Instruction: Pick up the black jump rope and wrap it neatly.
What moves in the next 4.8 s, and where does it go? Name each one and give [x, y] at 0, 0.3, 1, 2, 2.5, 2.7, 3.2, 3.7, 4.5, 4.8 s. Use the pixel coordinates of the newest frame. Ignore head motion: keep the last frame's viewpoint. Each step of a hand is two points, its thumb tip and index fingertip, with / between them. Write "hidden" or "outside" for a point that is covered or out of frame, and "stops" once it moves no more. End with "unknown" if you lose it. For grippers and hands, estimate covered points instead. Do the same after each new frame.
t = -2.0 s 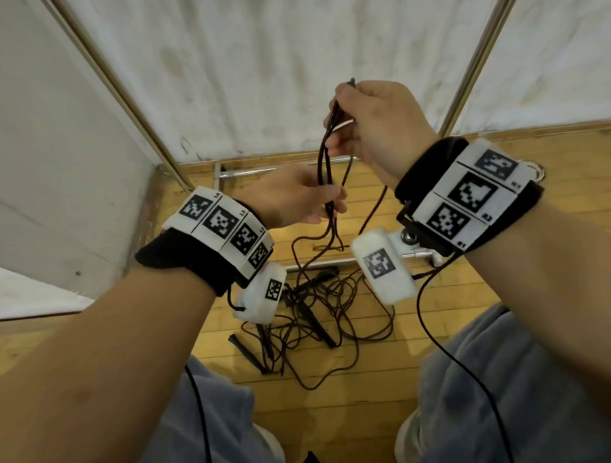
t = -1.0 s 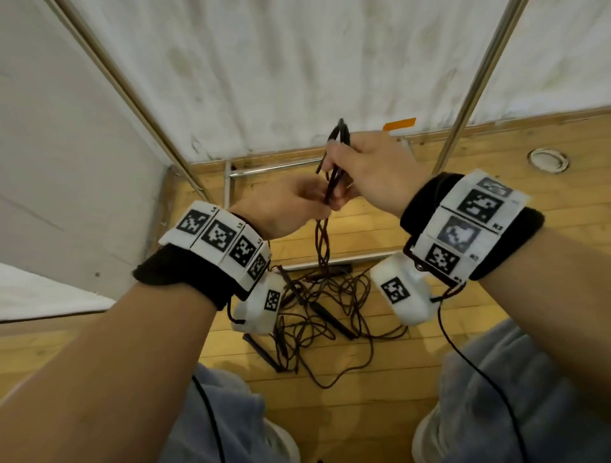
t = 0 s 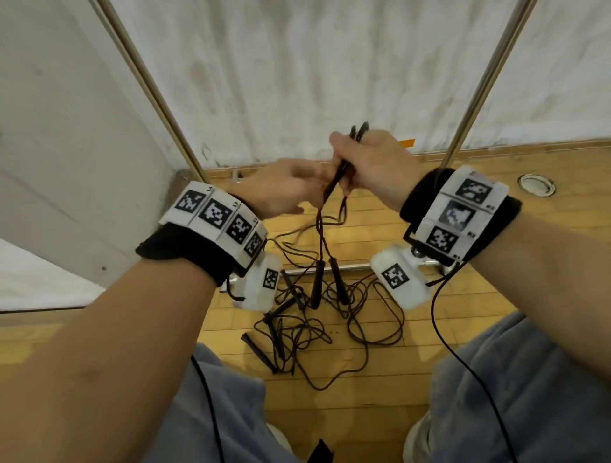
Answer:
black jump rope: [323, 215] [331, 214] [336, 213] [325, 195] [319, 185] [312, 186] [302, 186] [313, 186] [320, 149] [304, 137]
left hand: [322, 200]/[339, 189] [323, 150]/[334, 161] [338, 208]/[351, 201] [335, 185]/[336, 184] [323, 165]/[329, 165] [332, 160]/[332, 168] [326, 171]/[325, 176] [318, 204]/[316, 200] [320, 168]/[312, 163] [306, 149]/[305, 148]
right hand: [328, 133]/[330, 172] [328, 153]/[322, 146] [337, 154]/[334, 176] [349, 138]/[348, 134] [315, 186]/[311, 189] [303, 184]/[308, 189] [326, 136]/[320, 150] [340, 142]/[340, 160] [368, 107]/[365, 128] [372, 114]/[358, 133]

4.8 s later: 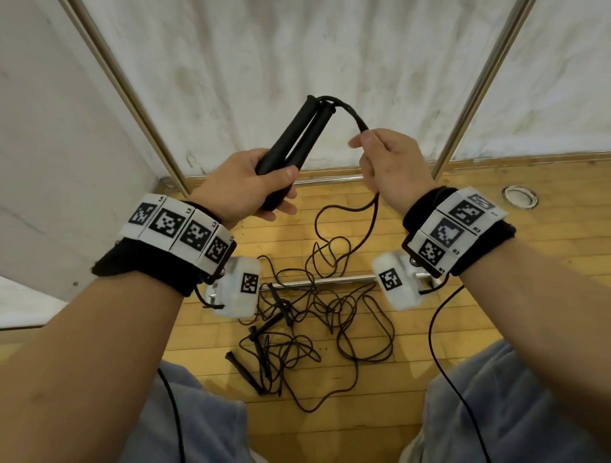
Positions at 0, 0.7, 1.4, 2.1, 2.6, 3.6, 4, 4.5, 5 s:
black jump rope: [293, 153] [279, 129] [286, 133] [251, 161] [312, 228] [310, 186] [278, 167] [295, 203] [289, 206]
left hand: [295, 165]/[294, 164] [304, 147]/[292, 148] [298, 142]/[304, 147] [255, 173]/[247, 162] [301, 240]/[306, 233] [317, 217]/[308, 190] [290, 189]/[280, 170] [292, 219]/[288, 200] [285, 220]/[273, 208]
right hand: [364, 130]/[349, 149] [323, 155]/[312, 184] [289, 211]/[283, 238] [320, 184]/[327, 210] [308, 179]/[328, 196] [311, 202]/[319, 227] [308, 198]/[306, 216] [293, 222]/[297, 241] [299, 232]/[329, 246]

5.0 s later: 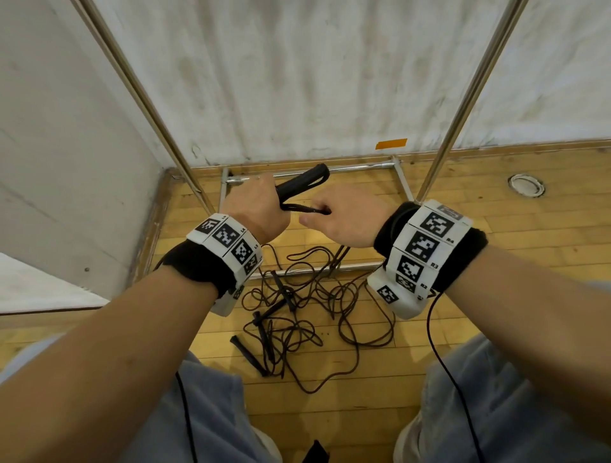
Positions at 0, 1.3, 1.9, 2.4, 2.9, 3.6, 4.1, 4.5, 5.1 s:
black jump rope: [288, 190] [322, 171] [303, 153] [285, 154] [295, 193] [313, 225] [320, 217] [327, 191] [296, 142]
left hand: [285, 204]/[273, 193] [317, 187]/[320, 167] [308, 171]/[292, 163] [286, 167]/[283, 150] [292, 204]/[286, 197] [315, 229]/[296, 230] [316, 231]/[308, 223] [325, 204]/[321, 189] [298, 153]/[297, 146]
right hand: [298, 214]/[327, 227] [318, 177]/[326, 187] [309, 181]/[306, 180] [303, 181]/[310, 197] [287, 208]/[299, 228] [313, 167]/[327, 183] [325, 156]/[346, 173] [332, 161]/[344, 185] [315, 168]/[314, 201]

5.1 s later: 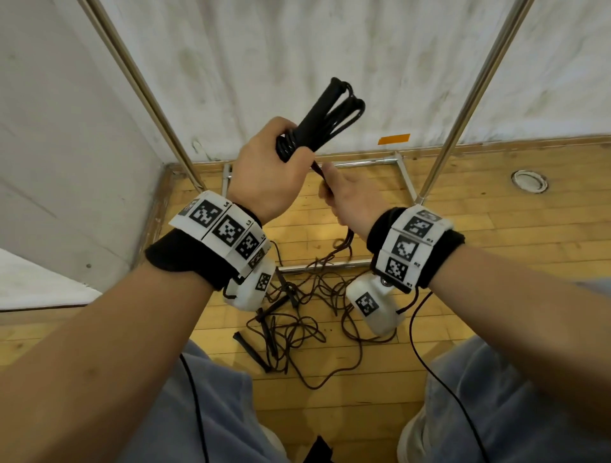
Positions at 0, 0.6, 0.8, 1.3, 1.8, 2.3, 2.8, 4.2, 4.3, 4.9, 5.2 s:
black jump rope: [304, 136] [299, 114] [286, 144] [313, 181] [326, 214] [331, 188] [312, 136] [301, 203] [304, 205] [330, 216] [338, 192]
left hand: [306, 147]/[305, 139] [299, 121]/[294, 112] [286, 152]/[279, 134] [312, 192]/[303, 184] [322, 225]/[318, 212] [335, 202]/[335, 180] [319, 145]/[316, 131] [295, 210]/[296, 200] [299, 213]/[299, 202] [335, 226]/[325, 224] [345, 203]/[345, 197]
right hand: [322, 162]/[321, 196] [312, 169]/[308, 184] [313, 170]/[320, 198] [308, 191]/[326, 212] [328, 176]/[358, 193] [342, 176]/[343, 188] [328, 149]/[328, 184] [308, 210]/[311, 227] [311, 202]/[317, 220] [332, 171]/[355, 194] [346, 158]/[355, 183]

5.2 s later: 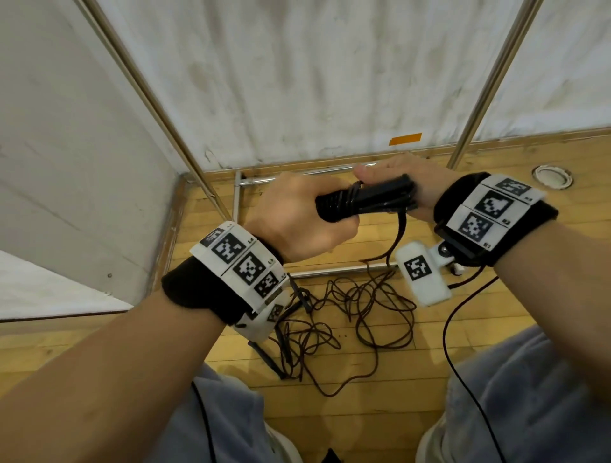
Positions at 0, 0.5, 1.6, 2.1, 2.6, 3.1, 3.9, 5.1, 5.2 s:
black jump rope: [346, 201] [331, 138] [313, 171] [328, 214] [358, 216] [320, 151] [304, 151] [342, 214] [344, 210]
left hand: [352, 213]/[352, 206] [346, 144]/[342, 132] [318, 182]/[309, 159] [324, 224]/[326, 208] [367, 223]/[353, 223] [338, 156]/[324, 163] [315, 155]/[303, 143] [364, 233]/[351, 212] [363, 224]/[351, 209]
right hand: [352, 166]/[363, 191] [347, 147]/[344, 183] [331, 180]/[333, 210] [337, 169]/[345, 187] [358, 154]/[377, 184] [338, 164]/[349, 194] [331, 181]/[332, 201] [334, 187]/[348, 195] [338, 181]/[355, 192]

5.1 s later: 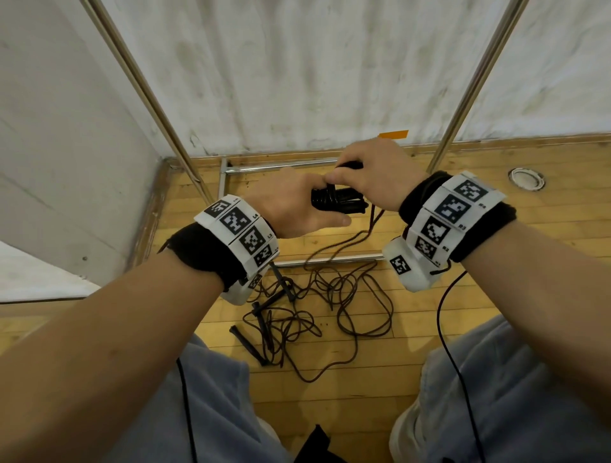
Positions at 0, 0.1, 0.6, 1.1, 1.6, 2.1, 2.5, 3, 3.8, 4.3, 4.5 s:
black jump rope: [329, 199] [332, 194] [325, 150] [292, 147] [298, 174] [311, 189] [331, 189] [330, 148] [292, 105] [296, 156] [298, 172]
left hand: [350, 217]/[337, 198] [349, 208]/[338, 194] [342, 156]/[326, 156] [304, 150]/[291, 136] [308, 185]/[292, 170] [326, 199]/[318, 194] [345, 197]/[344, 180] [348, 151]/[336, 151] [308, 106]/[293, 96] [310, 165]/[295, 143] [307, 183]/[291, 170]
right hand: [322, 171]/[335, 180] [327, 165]/[343, 176] [336, 155]/[340, 169] [313, 174]/[323, 197] [331, 188]/[334, 192] [317, 175]/[327, 188] [329, 162]/[344, 170] [350, 150]/[338, 148] [327, 135]/[323, 166] [315, 170]/[323, 194] [318, 174]/[329, 191]

